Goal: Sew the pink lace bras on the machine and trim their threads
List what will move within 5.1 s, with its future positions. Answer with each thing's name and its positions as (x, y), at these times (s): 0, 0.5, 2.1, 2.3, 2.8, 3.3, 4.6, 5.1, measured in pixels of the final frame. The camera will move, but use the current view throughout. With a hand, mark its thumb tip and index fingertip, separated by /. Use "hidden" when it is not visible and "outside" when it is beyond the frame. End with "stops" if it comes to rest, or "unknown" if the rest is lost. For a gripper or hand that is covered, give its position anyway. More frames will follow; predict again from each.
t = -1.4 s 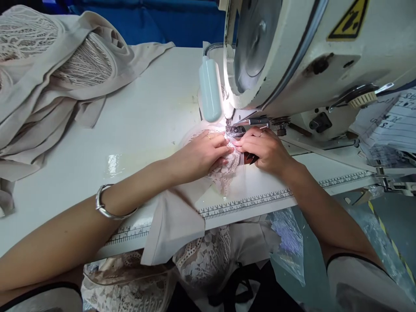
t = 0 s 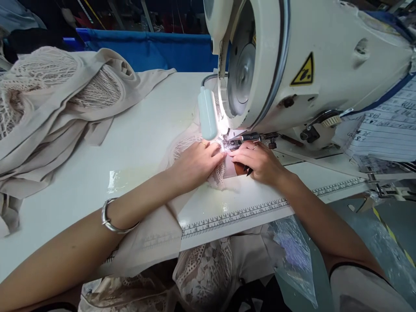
pink lace bra: (188, 147) (188, 144) (174, 131) (171, 127) (179, 120) stops
pink lace bra: (58, 95) (58, 95) (58, 95) (58, 95) outside hidden (221, 262) (214, 257)
small thread snips: (248, 171) (248, 173) (250, 167) (250, 167) (254, 191) (298, 231) (241, 219) (235, 214)
left hand: (217, 159)/(221, 158) (219, 160)/(218, 162) (208, 146)/(220, 147) (205, 141)/(208, 139) (7, 135)/(0, 138) unknown
right hand: (240, 159)/(228, 161) (236, 161)/(228, 163) (253, 158)/(240, 166) (254, 158)/(241, 165) (257, 185)/(240, 186) (247, 212)/(232, 238) (217, 234)/(236, 229) (219, 204)/(235, 218)

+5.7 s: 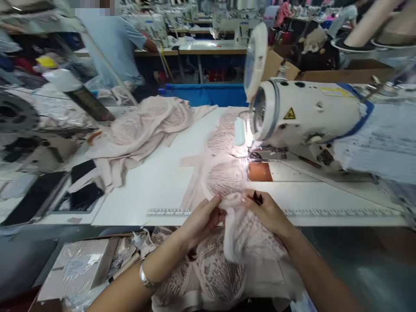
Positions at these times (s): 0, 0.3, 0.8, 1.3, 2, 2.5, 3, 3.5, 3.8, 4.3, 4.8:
pink lace bra: (235, 208) (234, 197) (242, 196) (261, 193) (260, 200) stops
small thread snips: (257, 198) (243, 207) (256, 200) (259, 166) (259, 170) (254, 175) stops
left hand: (230, 193)/(231, 206) (218, 176)/(216, 173) (220, 174)/(226, 169) (253, 184)/(254, 181) (254, 184)/(253, 172) (253, 184)/(249, 176) (253, 185)/(254, 167) (253, 184)/(252, 167) stops
right hand: (242, 196)/(255, 208) (242, 205)/(241, 207) (253, 199)/(254, 205) (259, 168)/(258, 166) (257, 169)/(257, 171) (255, 167)/(252, 169) (257, 172)/(250, 167) (257, 171)/(250, 167) stops

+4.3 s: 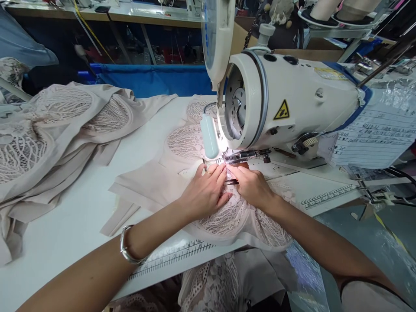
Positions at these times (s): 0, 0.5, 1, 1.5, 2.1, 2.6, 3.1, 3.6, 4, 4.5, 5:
pink lace bra: (244, 212) (244, 212) (245, 214) (245, 214) (245, 213) (245, 213) (244, 213) (243, 210) (236, 203) (232, 199) (232, 194)
small thread snips: (232, 182) (233, 182) (237, 175) (232, 185) (232, 184) (232, 182) (232, 180) (233, 178) (232, 174) (253, 199) (242, 184)
left hand: (231, 191)/(227, 172) (231, 191)/(227, 171) (234, 193)/(227, 172) (231, 193)/(228, 176) (231, 193)/(228, 175) (231, 190)/(228, 168) (230, 190)/(227, 170) (219, 188)/(226, 186) (223, 182)/(223, 181) (228, 192)/(226, 189) (232, 193)/(230, 189)
right hand: (237, 175)/(226, 166) (239, 175)/(226, 167) (235, 171)/(237, 176) (233, 175)/(228, 172) (236, 175)/(228, 171) (237, 175)/(226, 166) (236, 172)/(229, 168) (238, 171)/(227, 171) (235, 169)/(231, 174) (246, 190)/(249, 193) (250, 183)/(229, 166)

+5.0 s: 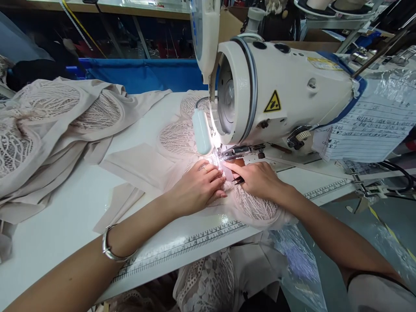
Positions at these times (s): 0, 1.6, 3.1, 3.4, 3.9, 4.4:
pink lace bra: (177, 136) (177, 136) hidden (20, 98) (18, 99) outside
pink lace bra: (228, 191) (228, 184) (225, 173) stops
small thread snips: (238, 180) (250, 175) (237, 207) (185, 193) (168, 144) (198, 184)
left hand: (227, 190)/(225, 185) (227, 188)/(222, 172) unknown
right hand: (245, 179)/(224, 163) (243, 176)/(242, 167) (232, 201)/(228, 210) (178, 177)/(187, 206) (169, 126)/(166, 140) (181, 240)/(203, 241)

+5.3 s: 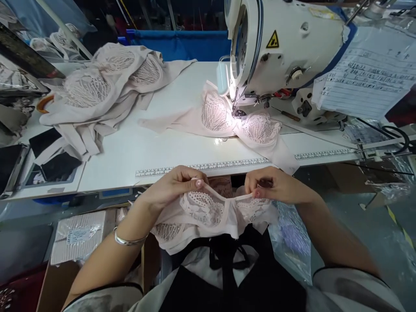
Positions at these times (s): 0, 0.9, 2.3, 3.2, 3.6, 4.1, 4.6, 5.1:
pink lace bra: (221, 212) (230, 223) (226, 223) (231, 222) (235, 229) (255, 207) (240, 204) (242, 205)
small thread snips: (265, 183) (273, 181) (254, 197) (262, 193) (278, 210) (270, 206) (262, 201) (274, 195)
left hand: (209, 182)/(196, 196) (202, 181)/(190, 196) (207, 178)/(195, 190) (203, 180)/(188, 194) (236, 176)/(223, 183) (259, 211)/(257, 194) (235, 190)/(235, 191) (235, 194)/(236, 194)
right hand: (249, 195)/(253, 200) (273, 196)/(270, 195) (238, 213)/(240, 213) (258, 222)/(263, 203) outside/(293, 280) (255, 201)/(250, 209) (250, 194)/(247, 202) (258, 212)/(263, 204)

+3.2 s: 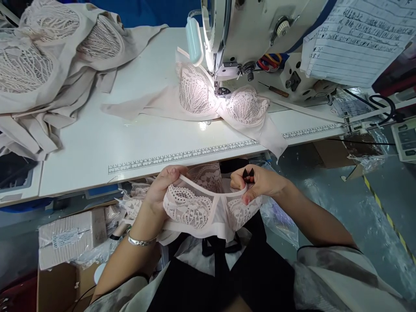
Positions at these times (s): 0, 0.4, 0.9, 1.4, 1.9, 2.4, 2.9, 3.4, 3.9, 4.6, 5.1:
pink lace bra: (216, 211) (220, 218) (241, 192) (226, 191) (228, 191) (225, 185) (226, 184) (229, 183) (242, 191) (249, 188) (248, 188)
small thread snips: (248, 177) (265, 193) (257, 189) (249, 185) (261, 178) (285, 165) (284, 160) (310, 153) (279, 168) (298, 157) (293, 149)
left hand: (181, 170)/(168, 186) (216, 162)/(205, 170) (245, 196)/(242, 179) (220, 177)/(220, 178) (220, 181)/(221, 181) (203, 176)/(200, 174) (199, 173)/(198, 175) (205, 171)/(203, 172) (255, 170)/(247, 181) (261, 167)/(246, 173) (273, 160)/(264, 165)
right hand: (244, 208)/(250, 187) (306, 289)/(281, 257) (241, 186)/(238, 194) (236, 179)/(233, 188) (245, 197)/(250, 188) (264, 169)/(267, 173) (261, 157)/(273, 162) (285, 158)/(290, 162) (255, 172)/(265, 161) (271, 159)/(285, 157) (297, 145)/(277, 158)

